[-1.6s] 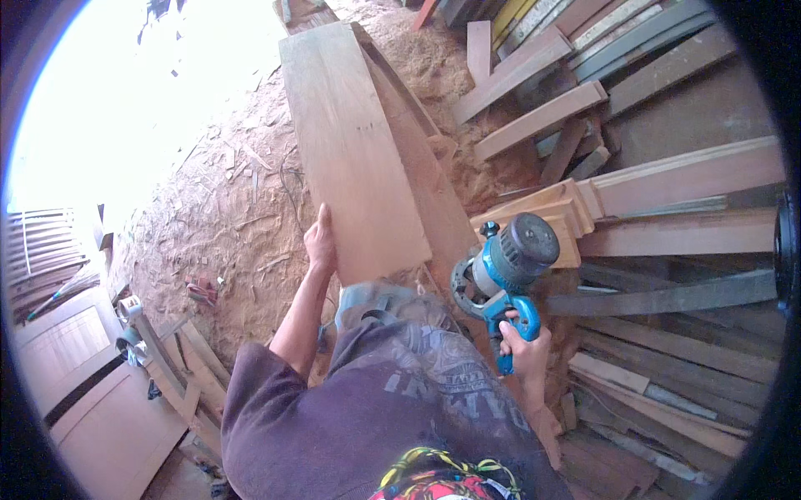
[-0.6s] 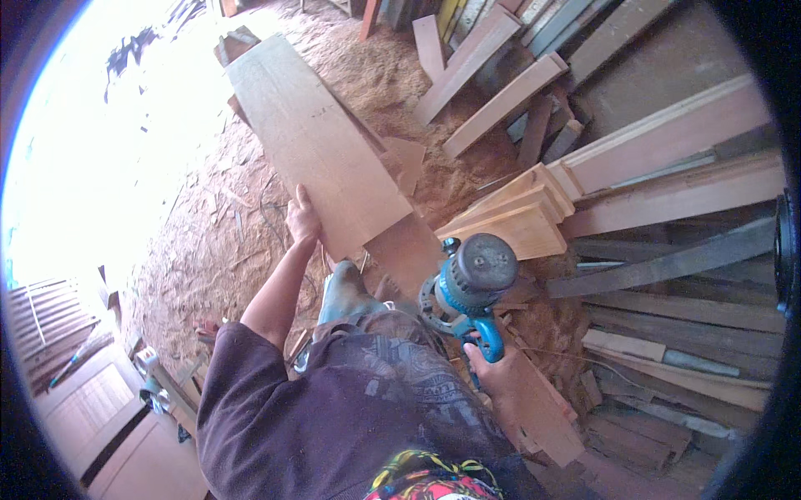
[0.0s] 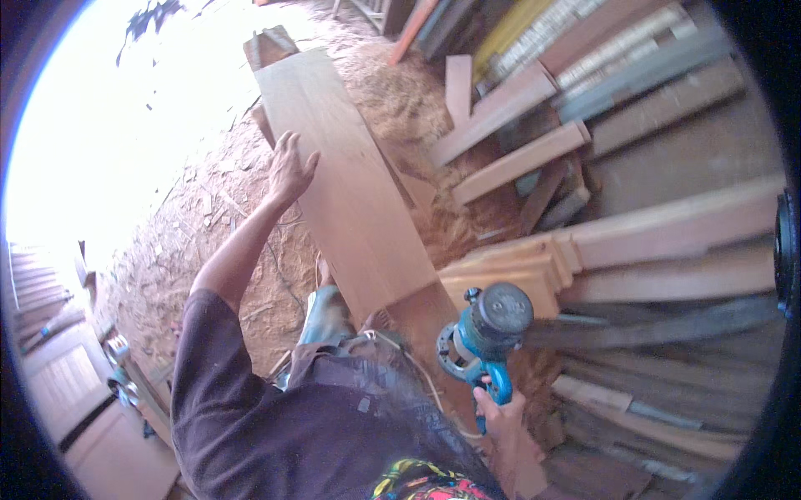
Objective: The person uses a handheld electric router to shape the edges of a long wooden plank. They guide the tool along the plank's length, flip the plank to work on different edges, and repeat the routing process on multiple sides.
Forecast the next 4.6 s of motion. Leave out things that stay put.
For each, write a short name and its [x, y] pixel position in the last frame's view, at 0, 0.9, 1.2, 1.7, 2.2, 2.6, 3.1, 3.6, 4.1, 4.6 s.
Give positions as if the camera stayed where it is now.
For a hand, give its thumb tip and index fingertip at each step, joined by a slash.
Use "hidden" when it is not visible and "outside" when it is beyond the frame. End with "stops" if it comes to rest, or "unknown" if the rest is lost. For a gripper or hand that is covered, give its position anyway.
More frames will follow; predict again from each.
blue and silver electric router: [489, 332] [340, 25] [328, 27] [332, 34] [338, 43] [356, 70] [382, 119] [396, 182] [422, 255] [431, 282]
wide light wooden plank: [343, 182] [321, 147] [319, 145] [322, 143] [326, 156] [329, 164] [333, 177] [331, 192] [331, 207] [323, 184]
left hand: [313, 157]/[290, 136] [333, 135]/[311, 111] [332, 134]/[310, 110] [331, 130]/[309, 108] [323, 68]/[298, 61] [334, 97]/[309, 83] [355, 149]/[331, 127] [368, 210]/[342, 183] [389, 271]/[360, 241] [314, 269]/[293, 254]
right hand: [476, 393]/[481, 384] [342, 54]/[345, 54] [332, 59]/[335, 60] [337, 69]/[340, 68] [343, 86]/[345, 85] [360, 119]/[362, 119] [388, 181]/[389, 180] [403, 245]/[404, 242] [423, 312]/[425, 310] [439, 339]/[442, 328]

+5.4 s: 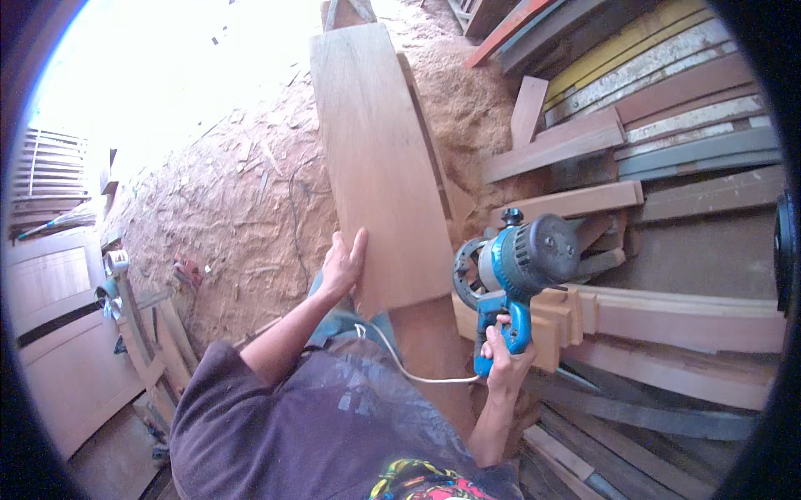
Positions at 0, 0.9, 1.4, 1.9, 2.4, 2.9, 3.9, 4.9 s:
blue and silver electric router: [516, 269] [405, 4] [396, 10] [401, 26] [429, 80] [454, 152] [444, 211] [446, 254]
wide light wooden plank: [382, 165] [367, 122] [370, 132] [373, 135] [374, 145] [378, 167] [371, 177] [364, 176]
left hand: [361, 227]/[341, 226] [382, 103]/[366, 75] [375, 37]/[353, 33] [376, 51]/[357, 42] [395, 105]/[372, 84] [416, 172]/[392, 141] [405, 230]/[342, 179] [351, 227]/[322, 221]
right hand: [491, 327]/[498, 316] [405, 36]/[408, 36] [395, 50]/[398, 49] [403, 70]/[404, 69] [434, 136]/[435, 136] [454, 215]/[455, 214] [431, 276]/[433, 276] [432, 317]/[435, 317]

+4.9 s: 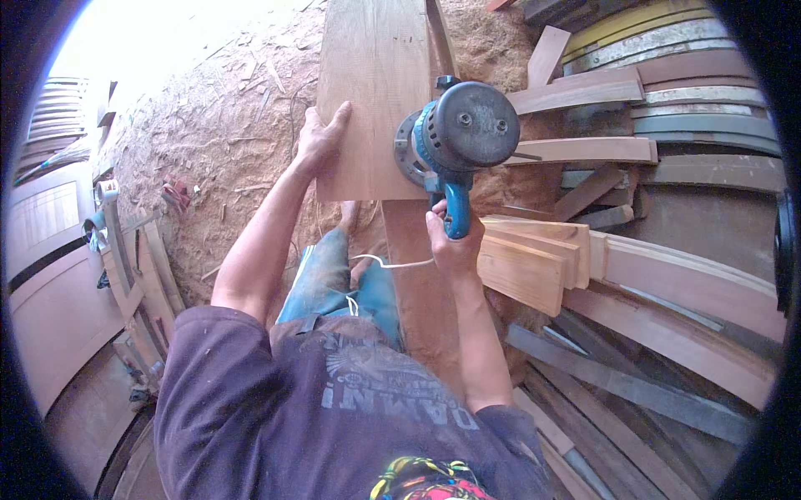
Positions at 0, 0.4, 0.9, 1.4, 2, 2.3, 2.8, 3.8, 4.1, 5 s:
blue and silver electric router: [456, 140] [459, 210] [461, 240] [462, 210] [458, 199] [461, 179] [459, 161] [456, 128] [456, 115] [460, 60]
wide light wooden plank: [374, 62] [378, 66] [376, 86] [376, 76] [375, 74] [375, 78] [377, 62] [377, 56] [376, 55] [379, 49]
left hand: [354, 108]/[323, 108] [353, 99]/[327, 105] [351, 104]/[326, 108] [351, 97]/[326, 103] [352, 100]/[327, 107] [353, 101]/[326, 108] [353, 110]/[329, 112] [390, 20]/outside [391, 22]/outside [388, 27]/[376, 3]
right hand: [433, 210]/[436, 209] [433, 271]/[440, 269] [433, 297]/[438, 296] [432, 272]/[438, 272] [425, 264]/[434, 260] [431, 241]/[438, 242] [433, 223]/[439, 222] [432, 181]/[434, 183] [432, 166]/[435, 168] [434, 107]/[439, 107]

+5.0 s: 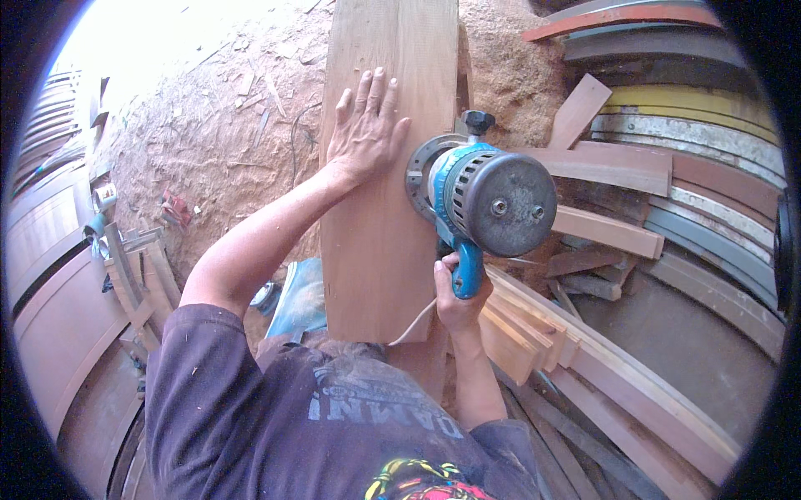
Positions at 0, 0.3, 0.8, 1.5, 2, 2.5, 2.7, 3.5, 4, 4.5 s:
blue and silver electric router: [479, 197] [485, 171] [489, 119] [489, 55] [490, 19] outside outside [499, 94] [457, 317] [459, 346]
wide light wooden plank: [389, 155] [390, 149] [393, 140] hidden hidden [393, 133] [393, 131] [389, 154] [383, 180] hidden
right hand: [440, 261]/[445, 262] [444, 240]/[449, 238] [453, 193]/[457, 190] [459, 127]/[465, 123] [464, 83]/[468, 80] [464, 41]/[465, 38] [462, 26]/[462, 23] [468, 161]/[473, 156] [428, 369]/[434, 360] [425, 388]/[429, 391]

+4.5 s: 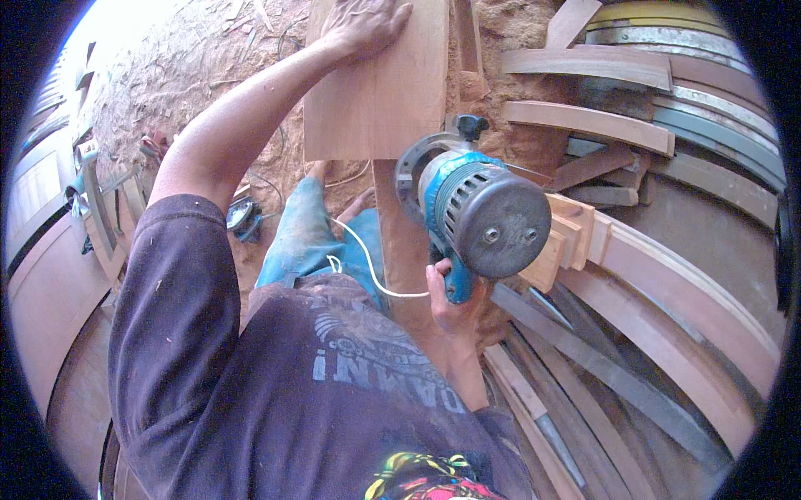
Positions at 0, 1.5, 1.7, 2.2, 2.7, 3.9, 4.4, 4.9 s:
blue and silver electric router: [469, 210] [468, 76] [478, 38] outside outside [482, 290] [419, 347] [430, 340]
wide light wooden plank: hidden [382, 30] [387, 34] [383, 20] [384, 11] [387, 37] [384, 31] [433, 36]
right hand: [430, 270]/[434, 273] [432, 139]/[438, 138] [441, 104]/[447, 102] outside outside [447, 312]/[458, 311] [391, 360]/[398, 360] [398, 359]/[406, 358]

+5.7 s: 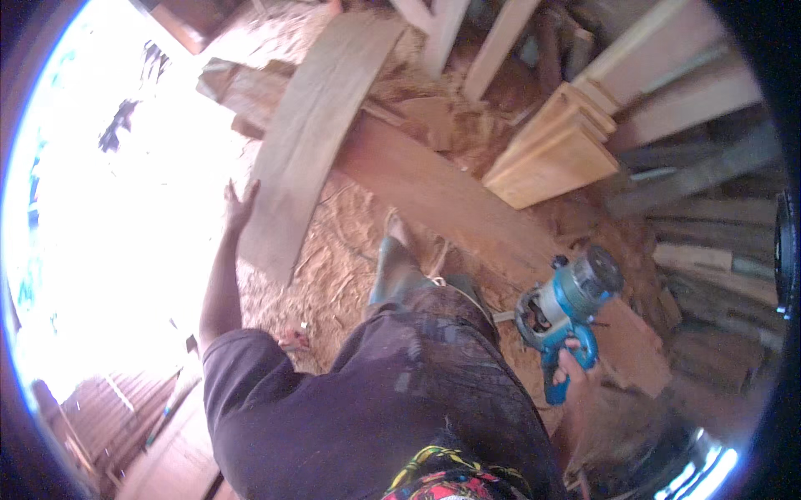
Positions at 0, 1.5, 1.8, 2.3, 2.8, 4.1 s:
wide light wooden plank: [310, 140] [324, 157] [325, 166] [286, 171] [301, 160] [329, 148]
left hand: [256, 186]/[229, 182] [303, 237]/[324, 254] [306, 237]/[343, 238] [339, 227]/[357, 234] [317, 229]/[354, 219] [330, 195]/[349, 208]
right hand: [564, 351]/[570, 343] [571, 343]/[574, 340] [574, 341]/[579, 339] [579, 330]/[583, 331] [581, 334]/[585, 332] [568, 356]/[571, 347]

